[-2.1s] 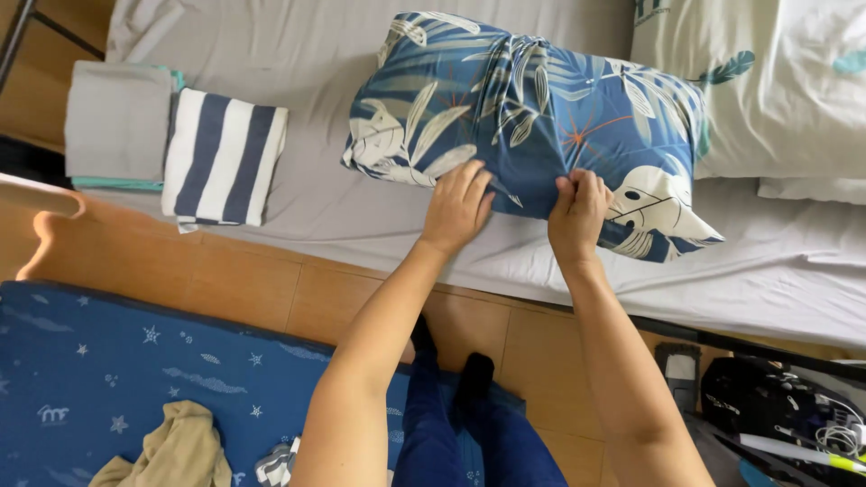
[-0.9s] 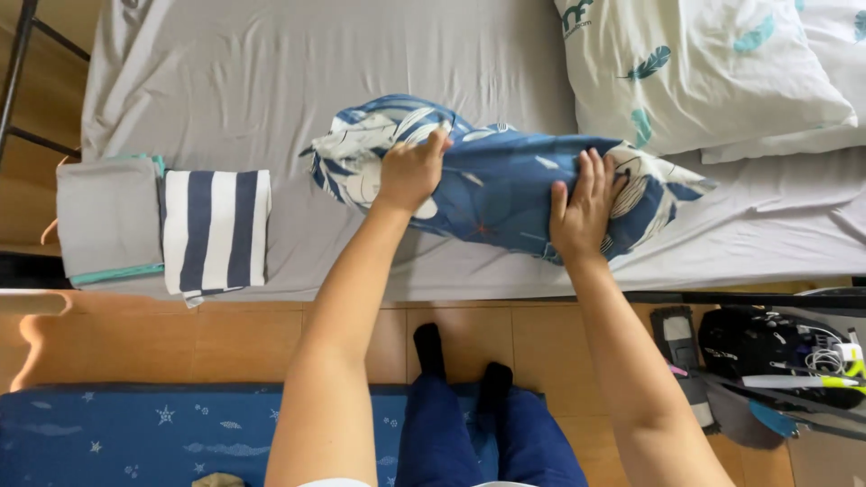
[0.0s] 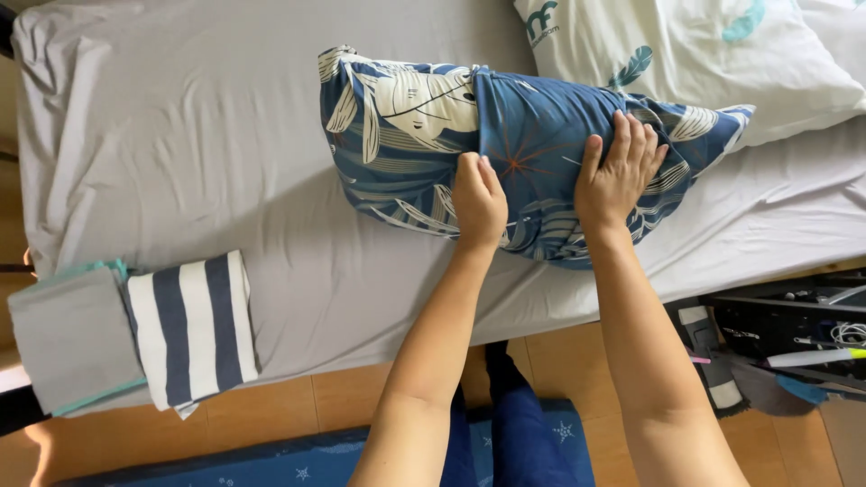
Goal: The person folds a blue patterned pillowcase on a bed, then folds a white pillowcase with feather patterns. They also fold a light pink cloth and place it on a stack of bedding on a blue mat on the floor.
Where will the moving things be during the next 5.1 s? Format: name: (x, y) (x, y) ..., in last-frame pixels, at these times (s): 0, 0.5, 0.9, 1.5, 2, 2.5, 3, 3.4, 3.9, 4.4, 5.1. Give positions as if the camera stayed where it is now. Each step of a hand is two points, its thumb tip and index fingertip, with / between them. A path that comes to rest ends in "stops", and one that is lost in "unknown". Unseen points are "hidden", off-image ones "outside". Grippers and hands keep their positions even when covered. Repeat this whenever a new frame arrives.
blue leaf-patterned pillow in its pillowcase: (521, 156) (501, 112) (504, 97) (506, 102) (508, 101) (478, 113) (390, 200) (386, 208) (389, 202) (371, 206) (366, 196)
left hand: (486, 157)/(485, 161) (458, 74)/(451, 85) (490, 121)/(474, 120) (488, 131)/(482, 130) (455, 137)/(451, 140) (448, 136)/(460, 137) (358, 192)/(375, 189) (376, 268)/(372, 265) (363, 264)/(366, 269) (297, 172)/(290, 166) (286, 164)/(273, 146)
right hand: (596, 135)/(620, 112) (571, 143)/(592, 115) (572, 105)/(592, 80) (502, 146)/(507, 133) (477, 138)/(480, 139) (540, 148)/(552, 131) (459, 204)/(462, 189) (419, 249)/(421, 229) (416, 234)/(412, 215) (346, 175)/(344, 167) (335, 143)/(346, 141)

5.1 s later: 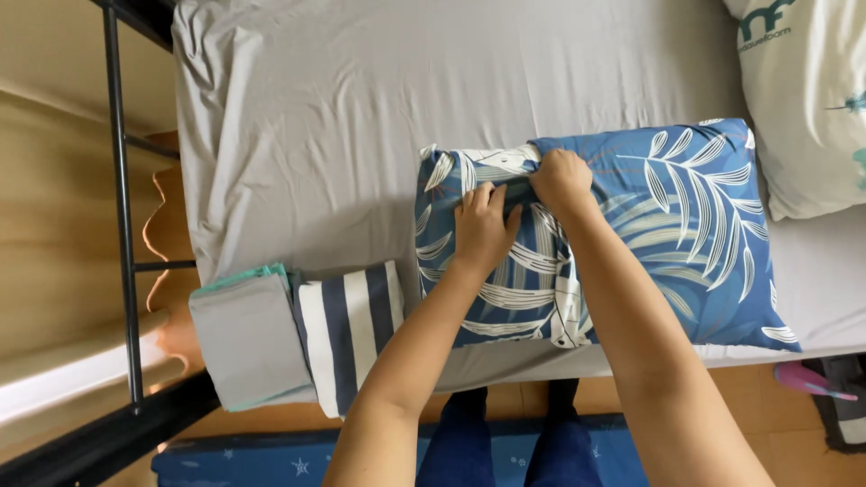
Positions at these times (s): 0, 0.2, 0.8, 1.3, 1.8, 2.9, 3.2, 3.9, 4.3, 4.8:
blue leaf-patterned pillow in its pillowcase: (595, 241) (594, 242) (610, 244) (621, 237) (620, 265) (628, 265) (629, 253) (617, 260) (608, 249) (604, 243)
left hand: (519, 205)/(503, 183) (494, 186)/(485, 156) (551, 174)/(550, 178) (548, 204)/(548, 189) (576, 303)/(546, 277) (577, 294)/(579, 286) (562, 281)/(557, 269) (548, 350)/(527, 350) (537, 342)/(533, 343) (522, 328)/(524, 324)
right hand: (539, 170)/(549, 167) (496, 180)/(505, 185) (587, 174)/(590, 156) (591, 166)/(600, 149) (586, 290)/(596, 284) (608, 271)/(593, 266) (596, 263)/(579, 258) (592, 328)/(589, 314) (602, 315)/(595, 337) (628, 291)/(609, 303)

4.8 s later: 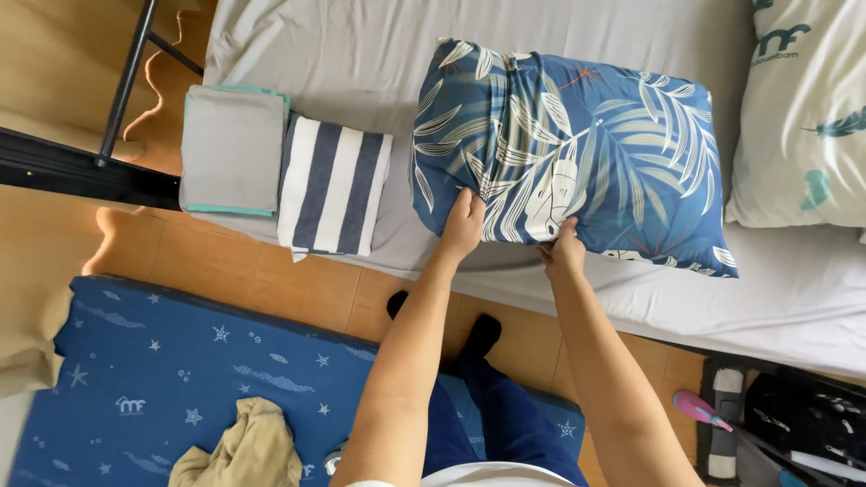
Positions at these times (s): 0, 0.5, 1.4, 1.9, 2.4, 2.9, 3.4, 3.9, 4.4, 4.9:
blue leaf-patterned pillow in its pillowcase: (568, 156) (627, 192) (642, 185) (621, 148) (593, 113) (598, 109) (596, 124) (595, 126) (593, 119) (586, 116)
left hand: (477, 196)/(479, 197) (461, 159)/(451, 155) (471, 133)/(472, 127) (502, 69)/(493, 78) (448, 25)/(453, 40) (502, 126)/(490, 127) (464, 136)/(470, 144) (468, 106)/(435, 95) (512, 53)/(488, 40) (494, 30)/(488, 34)
right hand: (573, 216)/(554, 228) (619, 195)/(596, 220) (547, 140)/(549, 122) (551, 89)/(559, 79) (569, 48)/(571, 40) (548, 157)/(547, 146) (603, 157)/(623, 141) (588, 125)/(602, 112) (549, 110)/(568, 95) (633, 54)/(636, 52)

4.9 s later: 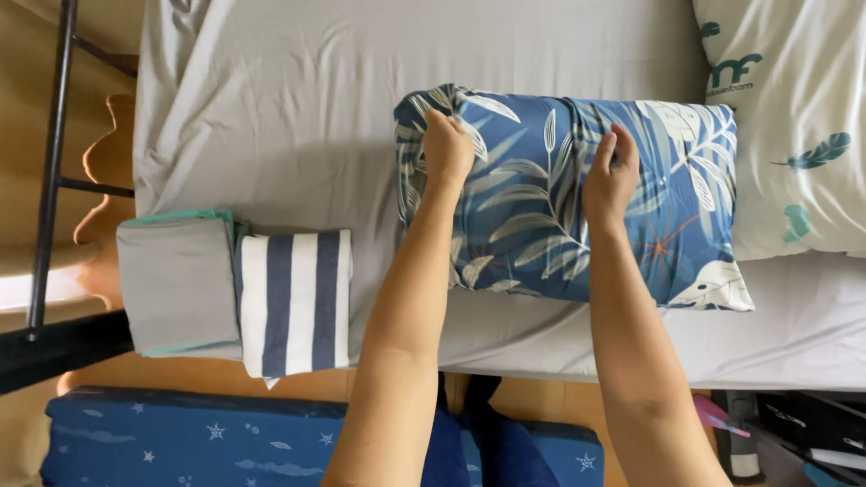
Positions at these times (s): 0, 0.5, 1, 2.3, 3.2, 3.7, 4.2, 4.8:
blue leaf-patterned pillow in its pillowcase: (568, 199) (568, 192) (568, 200) (612, 199) (559, 236) (561, 230) (549, 224) (552, 223)
left hand: (449, 114)/(443, 117) (447, 149)/(437, 132) (454, 255)/(428, 239) (407, 236)/(420, 233) (519, 233)/(517, 222) (436, 234)/(432, 235) (368, 222)/(368, 225) (415, 247)/(407, 254)
right hand: (611, 133)/(612, 126) (547, 167)/(554, 146) (556, 271)/(556, 267) (666, 239)/(649, 253) (553, 252)/(565, 224) (521, 241)/(543, 215) (484, 225)/(498, 200) (455, 219)/(467, 195)

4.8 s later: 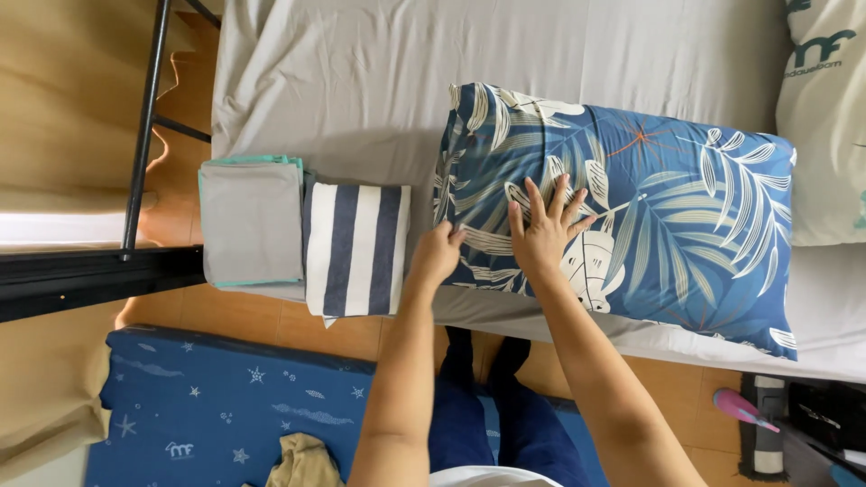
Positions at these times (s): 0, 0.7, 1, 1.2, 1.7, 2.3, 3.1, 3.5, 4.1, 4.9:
blue leaf-patterned pillow in its pillowcase: (616, 216) (618, 211) (608, 204) (607, 205) (602, 218) (603, 225) (609, 227) (614, 222) (614, 220) (586, 203)
left hand: (464, 231)/(455, 238) (468, 111)/(474, 118) (475, 110)/(462, 99) (581, 145)/(585, 129) (509, 212)/(515, 202) (434, 258)/(435, 261) (566, 267)/(553, 232) (570, 244)/(555, 213) (639, 268)/(611, 216) (585, 229)/(584, 223)
right hand: (512, 205)/(526, 181) (552, 153)/(563, 136) (570, 149)/(591, 131) (580, 158)/(591, 139) (600, 199)/(608, 177) (537, 255)/(542, 229) (606, 277)/(618, 252) (621, 261)/(635, 239) (676, 247)/(656, 254) (651, 206)/(614, 237)

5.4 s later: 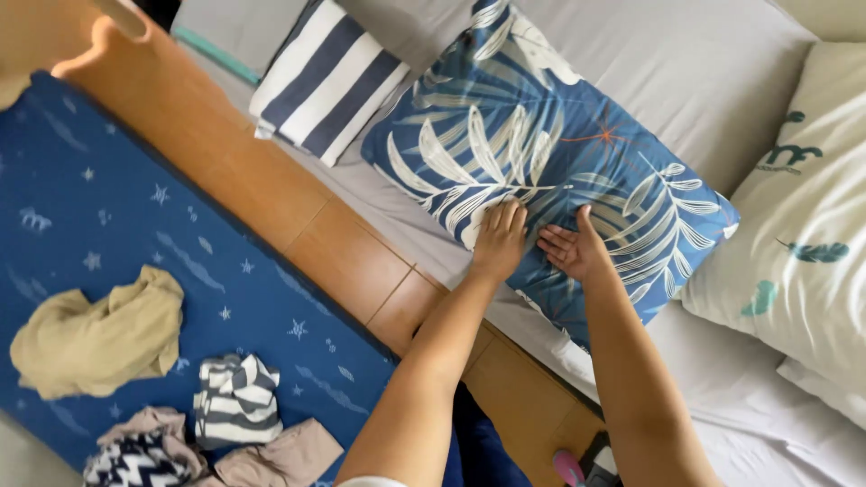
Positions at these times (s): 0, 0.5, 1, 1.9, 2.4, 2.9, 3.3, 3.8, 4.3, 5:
blue leaf-patterned pillow in its pillowcase: (544, 176) (549, 177) (556, 180) (565, 178) (590, 216) (422, 334) (326, 404) (309, 413) (308, 418) (266, 481)
left hand: (525, 230)/(524, 207) (550, 235)/(553, 211) (557, 207)/(565, 175) (580, 204)/(577, 202) (553, 231)/(562, 206) (399, 374)/(375, 359) (290, 452)/(284, 448) (275, 455)/(270, 453) (268, 461)/(264, 460) outside
right hand: (588, 205)/(546, 228) (593, 233)/(561, 237) (585, 239)/(553, 244) (591, 201)/(582, 216) (617, 223)/(609, 245) (456, 320)/(469, 348) (342, 388)/(363, 411) (337, 381)/(352, 405) (337, 378)/(352, 403) (284, 444)/(307, 466)

